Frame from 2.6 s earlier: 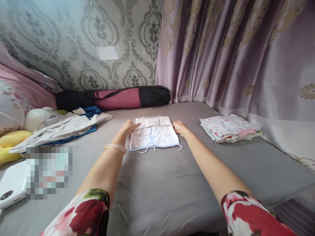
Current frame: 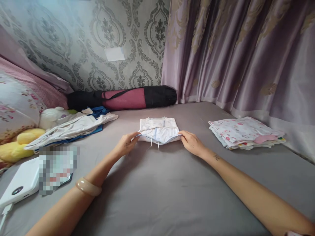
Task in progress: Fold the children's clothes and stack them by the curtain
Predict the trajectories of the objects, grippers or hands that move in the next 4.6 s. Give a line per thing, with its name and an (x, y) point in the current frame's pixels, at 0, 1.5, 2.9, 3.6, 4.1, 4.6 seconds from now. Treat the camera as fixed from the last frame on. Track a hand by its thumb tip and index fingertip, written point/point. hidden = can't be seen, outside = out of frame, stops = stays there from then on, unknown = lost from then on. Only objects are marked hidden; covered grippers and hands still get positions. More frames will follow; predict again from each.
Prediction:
white baby shirt with blue trim: (158, 131) (157, 125) stops
left hand: (139, 138)/(142, 136) (139, 122)/(140, 117) (140, 121)/(142, 120) (142, 119)/(142, 119) (156, 123)/(157, 121) (156, 124)/(157, 121)
right hand: (182, 137)/(177, 136) (175, 120)/(174, 119) (176, 120)/(173, 119) (176, 118)/(173, 117) (158, 123)/(155, 118) (158, 125)/(156, 120)

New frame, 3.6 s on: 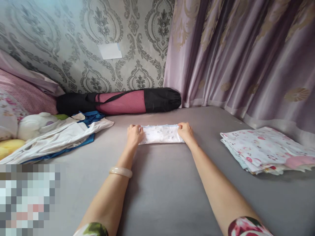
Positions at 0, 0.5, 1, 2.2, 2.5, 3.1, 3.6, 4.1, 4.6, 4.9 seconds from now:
left hand: (141, 128)/(141, 127) (157, 133)/(158, 130) (157, 134)/(158, 129) (152, 132)/(149, 127) (151, 132)/(148, 127) (146, 131)/(143, 127) (138, 127)/(139, 125) (139, 129)/(138, 127) stops
right hand: (180, 127)/(177, 125) (159, 134)/(156, 127) (160, 136)/(157, 129) (166, 132)/(169, 127) (167, 132)/(169, 127) (173, 131)/(174, 126) (158, 136)/(157, 128) (151, 133)/(154, 127) (149, 131)/(151, 126) (147, 133)/(150, 127)

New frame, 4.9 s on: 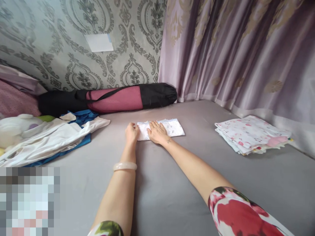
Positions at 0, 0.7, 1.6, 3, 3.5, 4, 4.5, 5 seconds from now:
left hand: (137, 126)/(135, 124) (134, 125)/(134, 125) (157, 127)/(157, 123) (153, 127)/(149, 123) (153, 127)/(150, 123) (148, 124)/(149, 123) (144, 125)/(143, 123) (144, 126)/(144, 124)
right hand: (148, 129)/(150, 123) (138, 130)/(139, 124) (160, 127)/(158, 122) (165, 126)/(164, 122) (165, 126)/(164, 122) (167, 123)/(164, 124) (172, 122)/(168, 120) (172, 121)/(168, 119)

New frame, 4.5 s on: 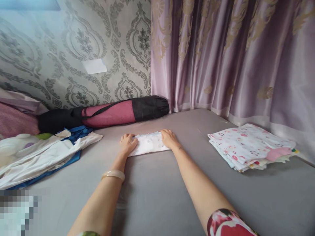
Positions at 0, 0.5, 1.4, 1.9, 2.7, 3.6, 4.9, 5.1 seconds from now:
white baby shirt with blue trim: (149, 143) (148, 143) (147, 125) (151, 143) stops
left hand: (135, 139)/(135, 137) (134, 139)/(135, 137) (129, 126)/(131, 124) (130, 147)/(136, 149) (149, 139)/(150, 134) (148, 139)/(144, 135) (124, 133)/(127, 131) (122, 132)/(123, 131)
right hand: (163, 135)/(160, 132) (163, 134)/(159, 132) (168, 121)/(162, 120) (168, 144)/(164, 144) (151, 141)/(149, 134) (156, 138)/(159, 133) (146, 143)/(145, 137) (146, 142)/(146, 137)

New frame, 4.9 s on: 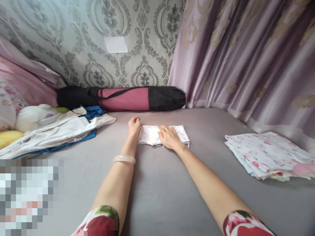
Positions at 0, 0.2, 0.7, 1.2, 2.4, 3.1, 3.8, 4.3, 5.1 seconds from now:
white baby shirt with blue trim: (162, 135) (162, 135) (162, 135) (162, 135) (162, 135) (163, 135) (161, 135) (169, 136) (272, 140)
left hand: (138, 120)/(140, 118) (136, 118)/(138, 117) (135, 119)/(136, 119) (135, 119)/(136, 119) (164, 129)/(162, 126) (155, 126)/(149, 126) (143, 134)/(139, 135) (153, 131)/(149, 132) (253, 136)/(250, 140)
right hand: (159, 133)/(158, 127) (160, 132)/(159, 127) (151, 132)/(154, 127) (140, 132)/(144, 126) (166, 131)/(165, 126) (174, 131)/(175, 126) (182, 135)/(184, 132) (192, 134)/(193, 131) outside

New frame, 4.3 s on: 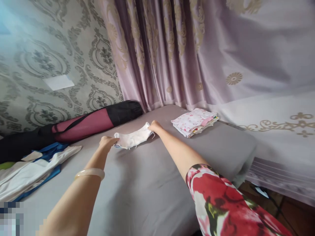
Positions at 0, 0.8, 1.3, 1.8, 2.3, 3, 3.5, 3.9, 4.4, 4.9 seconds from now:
white baby shirt with blue trim: (134, 138) (189, 113) (197, 112) (197, 114) (193, 117) (184, 119) stops
left hand: (119, 139)/(115, 141) (176, 115)/(174, 117) (187, 117)/(186, 119) (188, 118)/(188, 121) (188, 122)/(186, 124) (156, 138)/(156, 140) (109, 152)/(110, 152) (109, 153)/(111, 151) (52, 169)/(52, 169) outside
right hand: (149, 129)/(151, 127) (203, 101)/(204, 98) (210, 97)/(209, 99) (210, 99)/(209, 101) (209, 103)/(208, 105) (185, 112)/(186, 111) (166, 122)/(166, 118) (125, 151)/(127, 146) (122, 154)/(123, 149) (123, 155)/(123, 149)

